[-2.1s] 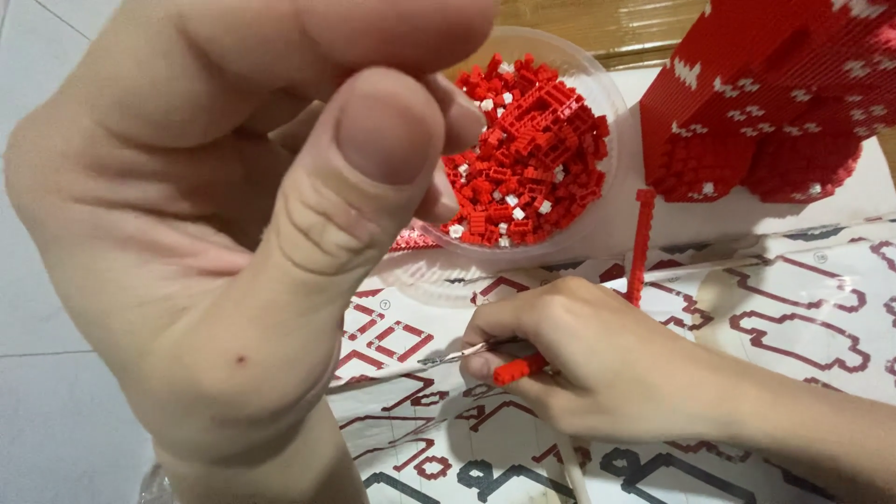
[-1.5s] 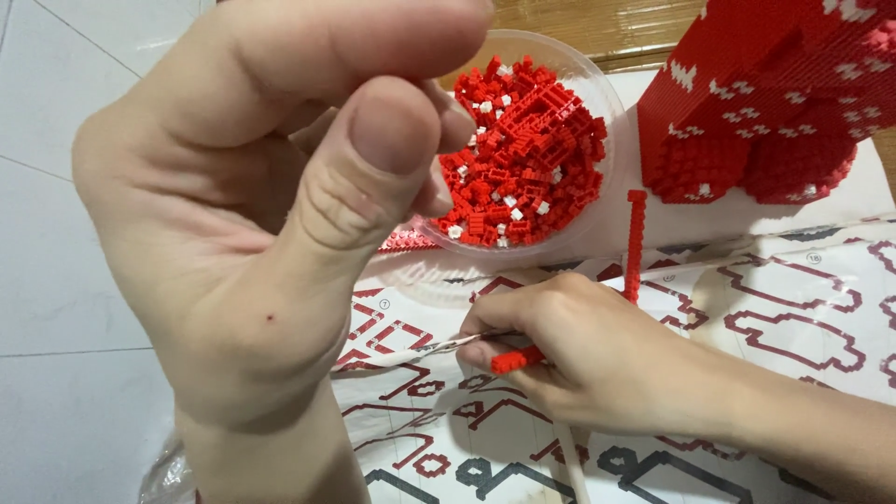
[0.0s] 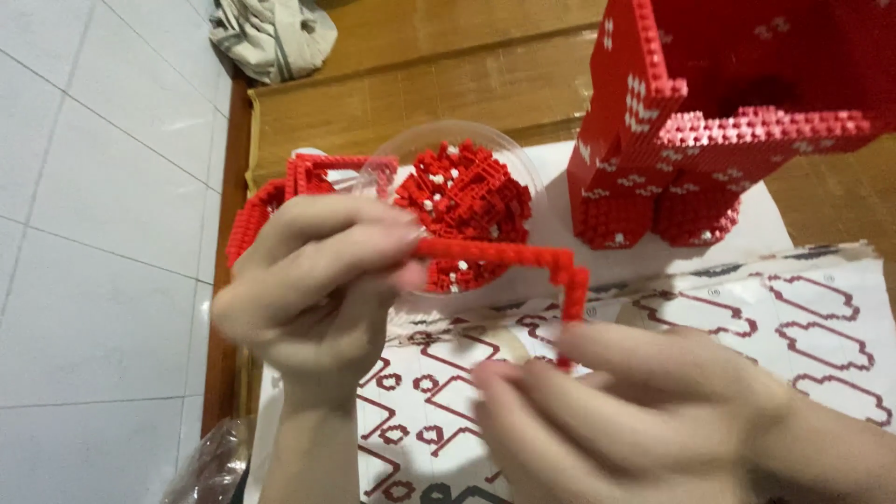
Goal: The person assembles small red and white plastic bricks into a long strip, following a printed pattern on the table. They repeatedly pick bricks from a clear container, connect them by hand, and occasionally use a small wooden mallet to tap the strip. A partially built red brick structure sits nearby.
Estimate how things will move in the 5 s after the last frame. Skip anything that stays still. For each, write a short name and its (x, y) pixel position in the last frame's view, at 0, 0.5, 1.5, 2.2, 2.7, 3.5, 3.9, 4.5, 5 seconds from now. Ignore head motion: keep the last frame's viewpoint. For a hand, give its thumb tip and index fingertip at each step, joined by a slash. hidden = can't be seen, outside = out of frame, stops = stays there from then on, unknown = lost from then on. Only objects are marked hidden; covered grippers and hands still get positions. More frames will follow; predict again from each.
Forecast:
L-shaped red brick strip: (539, 258) (674, 166) (619, 232) (663, 429) (535, 274) (518, 264) (515, 260) (513, 266) (499, 248)
small red brick: hidden hidden (435, 313) (488, 269) (492, 280) (491, 272) hidden hidden hidden
left hand: (427, 259)/(406, 235) (521, 345)/(503, 325) (476, 331)/(416, 301) (482, 280)/(500, 227) (485, 289)/(493, 246) (495, 280)/(507, 237) (489, 268)/(507, 237) (488, 275)/(505, 243) (478, 250)/(497, 227)
right hand: (491, 411)/(471, 393) (734, 182)/(714, 189) (667, 220)/(700, 167) (584, 289)/(544, 291) (563, 302)/(510, 254) (558, 285)/(515, 240) (565, 274)/(517, 240) (554, 282)/(508, 241) (556, 269)/(516, 229)

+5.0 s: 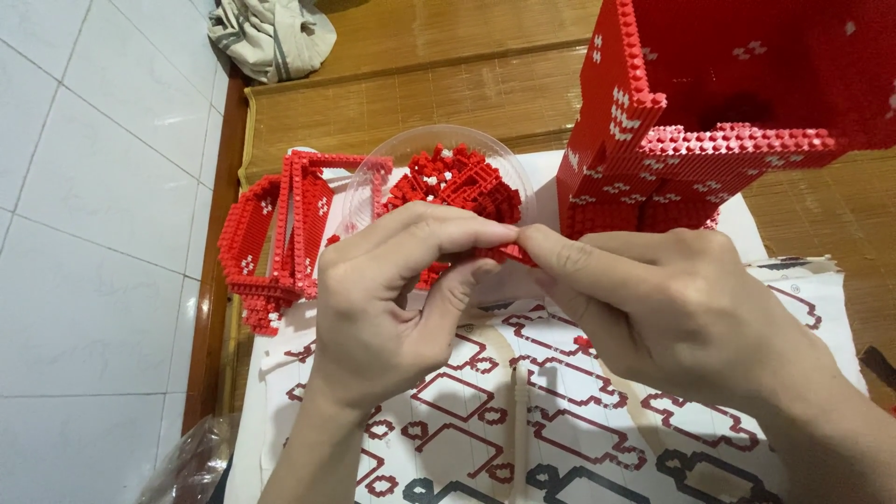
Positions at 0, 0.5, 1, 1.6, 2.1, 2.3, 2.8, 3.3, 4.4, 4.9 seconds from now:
L-shaped red brick strip: (510, 253) (487, 257) (456, 282) (456, 294) (496, 322) (492, 313) (472, 296) (757, 376) (517, 360) (596, 369)
small wooden mallet: (519, 427) (519, 427) (519, 427) (519, 427) (519, 427) (519, 427) (519, 427) (519, 427) hidden (469, 335)
left hand: (491, 254)/(510, 233) (472, 251)/(483, 239) (438, 277)/(452, 259) (424, 268)/(452, 270) (480, 312)/(487, 297) (468, 291)/(482, 293) (446, 277)/(463, 273) (494, 322)/(506, 302) (438, 370)/(448, 355) (481, 381)/(494, 352)
right hand: (560, 274)/(526, 236) (528, 275)/(505, 236) (488, 278)/(492, 263) (499, 288)/(486, 269) (520, 324)/(531, 303) (533, 312)/(525, 305) (531, 309)/(504, 292) (550, 321)/(556, 365) (560, 372)/(562, 366) (564, 388)/(578, 360)

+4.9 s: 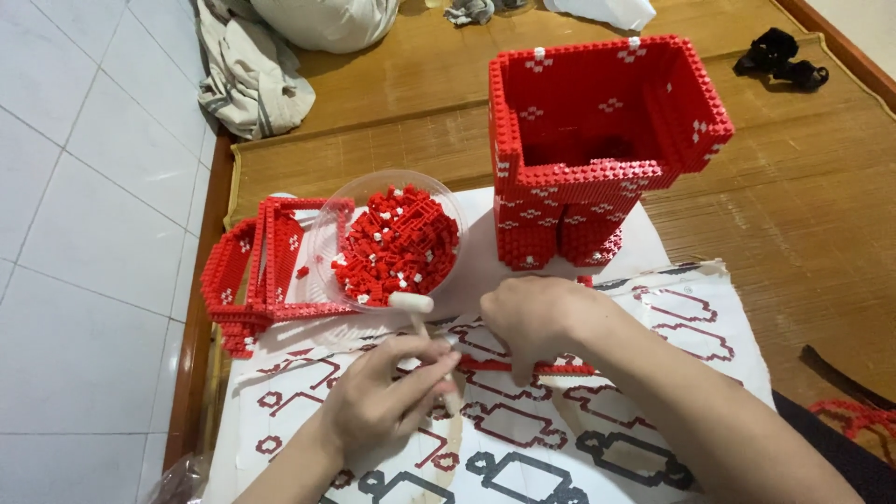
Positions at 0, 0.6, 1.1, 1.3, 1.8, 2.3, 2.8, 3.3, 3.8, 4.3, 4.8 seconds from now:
L-shaped red brick strip: (549, 368) (550, 365) (548, 366) (548, 365) (554, 368) (452, 389) (317, 264) (393, 338) (442, 349) (436, 352) (431, 355)
small wooden mallet: (423, 333) (455, 354) (458, 352) (457, 360) (469, 419) (471, 425) (474, 433) stops
large red and white brick figure: (588, 157) (588, 157) (588, 157) (588, 157) (588, 157) (588, 157) (588, 157) (599, 156) (702, 143) (744, 129) (764, 173)
left hand: (444, 382)/(453, 354) (443, 370)/(451, 322) (441, 365)/(458, 337) (446, 372)/(458, 343) (456, 419)/(476, 408) (418, 390)/(424, 384) (318, 267)/(370, 244) (394, 332)/(435, 352) (446, 363)/(488, 389) (444, 358)/(482, 379) (438, 364)/(478, 387)
right hand: (522, 388)/(533, 362) (525, 385)/(537, 362) (529, 384)/(541, 363) (526, 386)/(537, 366) (531, 366)/(536, 357) (418, 367)/(451, 360) (713, 186)/(711, 195) (622, 212)/(613, 168) (653, 182)/(633, 157) (690, 159)/(641, 154) (702, 149)/(665, 136)

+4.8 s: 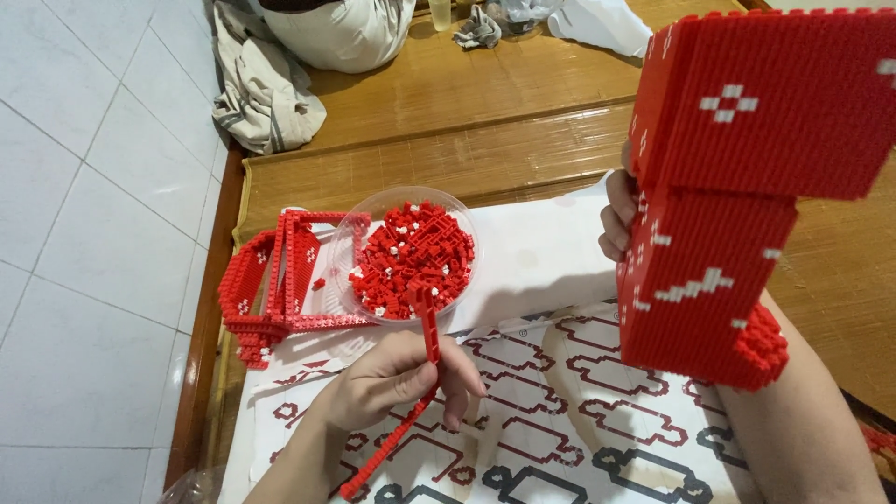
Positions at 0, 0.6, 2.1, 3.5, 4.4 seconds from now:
L-shaped red brick strip: (433, 361) (502, 367) (500, 369) (496, 364) (486, 358)
large red and white brick figure: (735, 196) (705, 248) (593, 147) (575, 167) (575, 167)
left hand: (439, 370)/(477, 393) (489, 372)/(512, 330) (487, 378)/(486, 364) (479, 375)/(483, 360) (475, 369)/(479, 353)
right hand: (687, 172)/(653, 160) (725, 160)/(716, 119) (620, 165)/(620, 133) (504, 53)/outside (765, 73)/outside

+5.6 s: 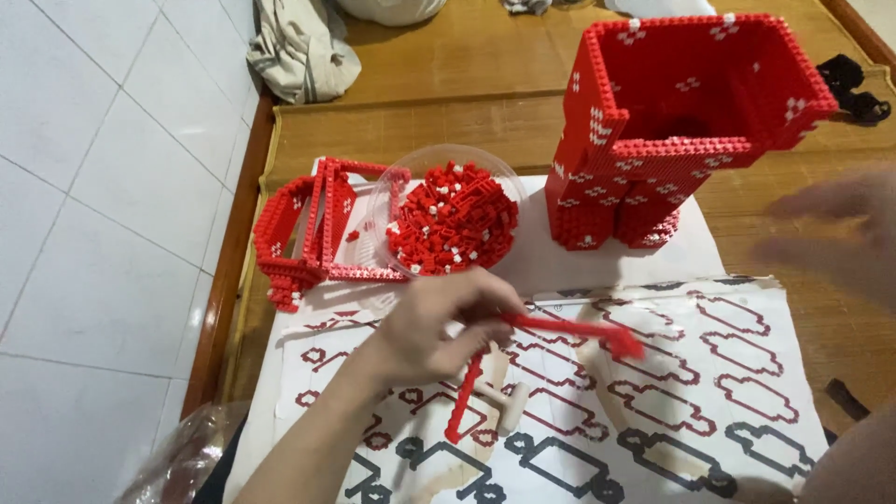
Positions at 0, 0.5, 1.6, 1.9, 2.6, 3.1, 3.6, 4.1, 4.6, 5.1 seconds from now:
L-shaped red brick strip: (518, 321) (481, 277) (454, 263) (447, 272) (467, 320) (552, 287) (600, 305) (616, 300) (616, 293) (611, 272)
left hand: (506, 330)/(520, 312) (468, 295)/(468, 279) (441, 264)/(437, 251) (454, 298)/(452, 234) (457, 312)/(437, 298) (568, 302)/(572, 263) (580, 308)/(594, 287) (600, 310)/(605, 275) (597, 303)/(600, 270) (593, 284)/(598, 256)
right hand: (749, 246)/(767, 210) (560, 395)/(559, 347) (443, 375)/(445, 312) (448, 379)/(450, 304) (622, 352)/(647, 298) (583, 310)/(600, 270) (621, 299)/(616, 278) (642, 315)/(646, 278) (626, 312)/(645, 278) (619, 288)/(634, 268)

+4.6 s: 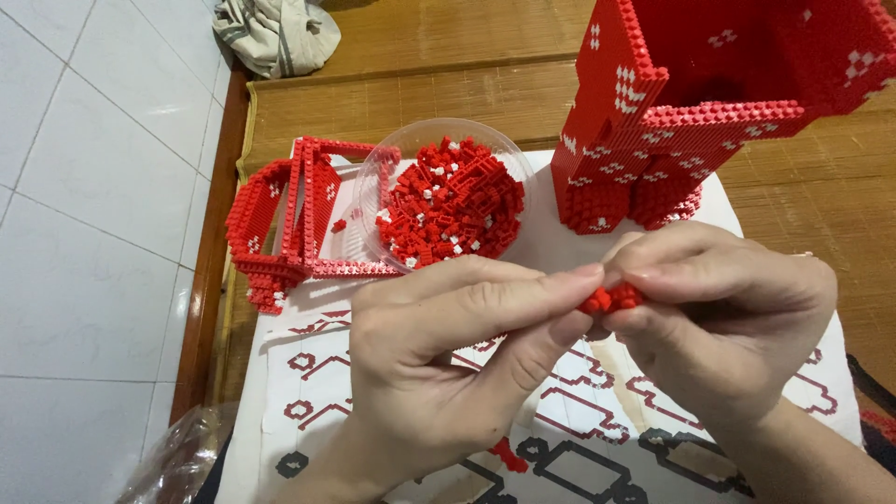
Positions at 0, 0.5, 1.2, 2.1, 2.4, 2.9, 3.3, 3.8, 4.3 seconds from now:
L-shaped red brick strip: (605, 301) (599, 274) (598, 263) (544, 286) (544, 266) (292, 277) (300, 269) (280, 291) (438, 341)
left hand: (582, 317)/(586, 279) (578, 293)/(582, 261) (570, 272)/(578, 246) (565, 291)/(522, 300) (556, 281)/(518, 273) (254, 99)/(253, 91) (254, 92)/(263, 67) (300, 186)/(292, 140) (416, 348)/(464, 321)
right hand: (617, 318)/(639, 280) (609, 288)/(626, 264) (582, 287)/(617, 255) (586, 281)/(617, 240) (670, 300)/(623, 184) (429, 354)/(425, 314) (379, 374)/(401, 321) (380, 366)/(386, 357) (400, 370)/(357, 341)

